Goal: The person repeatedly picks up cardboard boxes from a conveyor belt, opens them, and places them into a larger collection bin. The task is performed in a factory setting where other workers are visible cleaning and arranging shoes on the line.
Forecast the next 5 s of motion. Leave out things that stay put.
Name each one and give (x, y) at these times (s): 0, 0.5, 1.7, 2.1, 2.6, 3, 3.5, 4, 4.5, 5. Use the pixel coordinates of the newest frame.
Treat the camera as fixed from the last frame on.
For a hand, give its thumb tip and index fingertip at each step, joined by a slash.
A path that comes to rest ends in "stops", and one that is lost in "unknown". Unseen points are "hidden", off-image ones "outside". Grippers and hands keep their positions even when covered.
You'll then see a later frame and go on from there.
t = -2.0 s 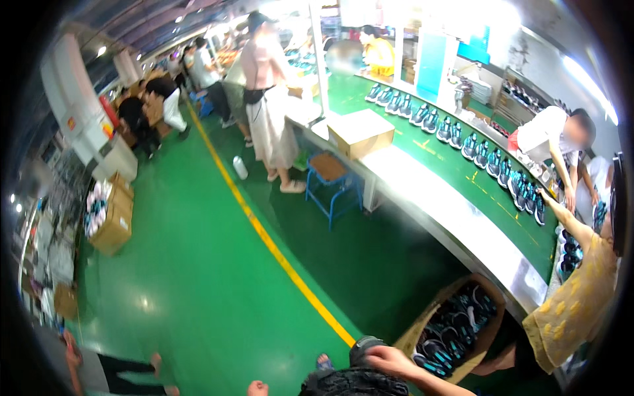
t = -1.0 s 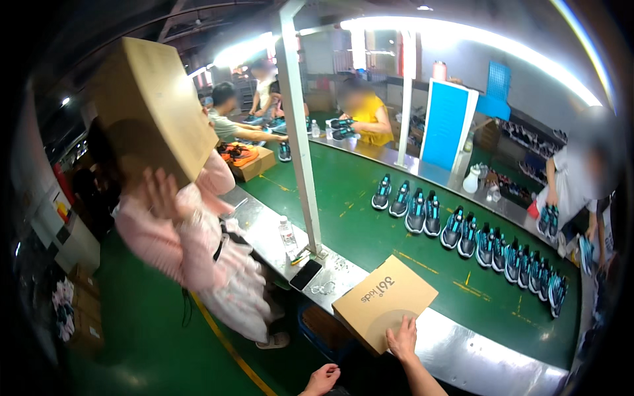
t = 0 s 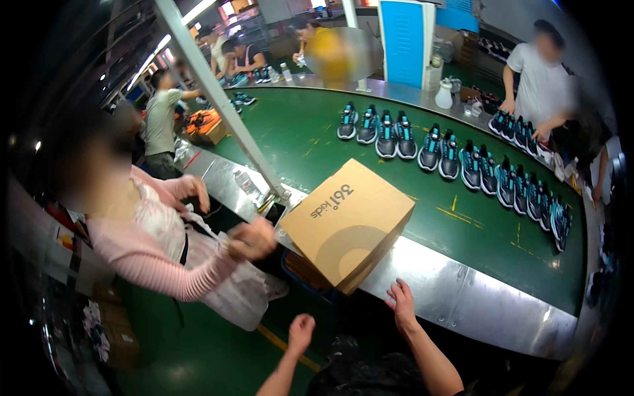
brown 361 kids shoebox: (371, 269) hidden (426, 317) (458, 305) (490, 290) (490, 290) (490, 290) (490, 290) hidden hidden
brown 361 kids shoebox: (347, 223) (372, 229) (460, 257) (488, 309) (520, 278) (521, 295) (520, 316) (523, 312) hidden hidden
left hand: (311, 319)/(311, 318) (322, 243)/(331, 244) (391, 252)/(404, 262) (441, 324)/(442, 307) (461, 319)/(459, 308) (386, 290)/(375, 274) (360, 294)/(346, 262) (357, 290)/(341, 260) (373, 289)/(362, 261) unknown
right hand: (394, 287)/(396, 282) (403, 266)/(402, 259) (493, 274)/(480, 271) (490, 333)/(484, 330) (469, 302)/(468, 295) (409, 293)/(415, 272) (438, 288)/(448, 272) (482, 280)/(487, 276) (495, 290)/(499, 283) (501, 286)/(506, 282)

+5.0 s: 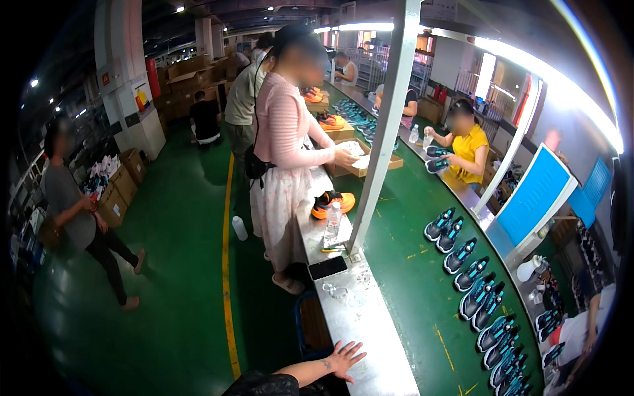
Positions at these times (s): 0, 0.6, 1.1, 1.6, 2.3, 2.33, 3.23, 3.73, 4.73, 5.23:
brown 361 kids shoebox: (359, 158) (359, 158) (359, 158) (359, 158) (359, 158) (359, 158) (359, 158) (348, 231) (406, 387) (422, 394)
right hand: outside outside outside outside outside outside (401, 344)/(413, 339) (379, 289)/(349, 286) outside outside

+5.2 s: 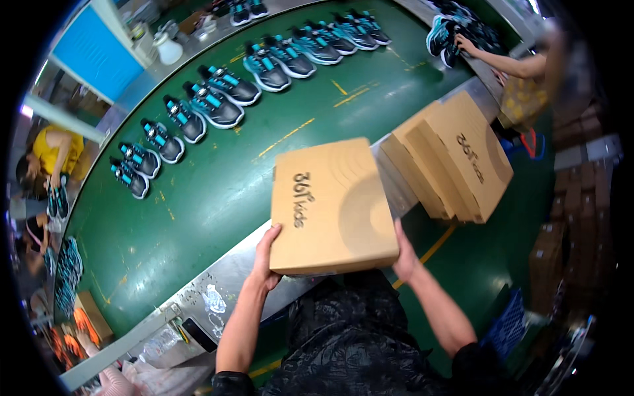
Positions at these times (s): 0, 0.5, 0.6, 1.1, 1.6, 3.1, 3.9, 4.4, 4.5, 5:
brown 361 kids shoebox: (413, 176) (413, 176) (415, 178) (423, 186) (431, 194) hidden (405, 167) stops
brown 361 kids shoebox: (464, 155) (464, 155) (464, 155) (464, 155) (462, 192) hidden (428, 146) stops
brown 361 kids shoebox: (332, 208) (350, 180) (379, 163) (459, 137) (440, 138) (468, 142) (466, 115) stops
left hand: (279, 227)/(287, 224) (294, 228)/(316, 209) (357, 234)/(352, 200) (493, 187)/(477, 178) (445, 208)/(442, 192) (414, 226)/(413, 222) (311, 261)/(283, 264) (310, 261)/(268, 260) stops
right hand: (397, 218)/(373, 216) (488, 216)/(473, 166) (533, 205)/(510, 158) (518, 165)/(502, 153) (503, 166)/(482, 158) (468, 185)/(458, 184) (369, 233)/(365, 216) (350, 230)/(351, 198) (347, 229)/(349, 196) (345, 232)/(349, 200)

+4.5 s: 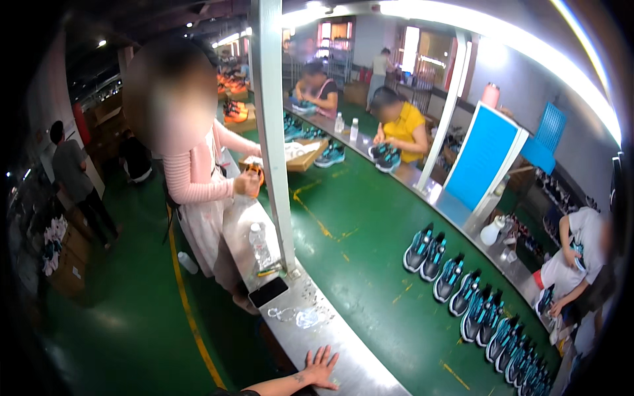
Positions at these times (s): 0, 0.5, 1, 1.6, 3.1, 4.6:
brown 361 kids shoebox: (292, 156) (292, 156) (292, 156) (292, 156) (362, 280) hidden

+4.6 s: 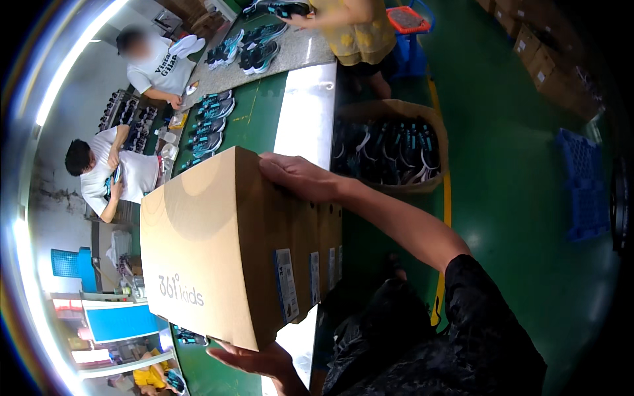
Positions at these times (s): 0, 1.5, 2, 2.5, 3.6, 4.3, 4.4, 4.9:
brown 361 kids shoebox: (218, 247) (221, 195) hidden hidden hidden hidden hidden hidden
left hand: (259, 319)/(217, 336) (328, 313)/(309, 309) (297, 350)/(283, 362) (301, 350)/(286, 361) unknown
right hand: (262, 166)/(250, 170) (354, 309)/(353, 304) (298, 314)/(296, 301) (309, 316)/(294, 290) (310, 317)/(292, 292) unknown

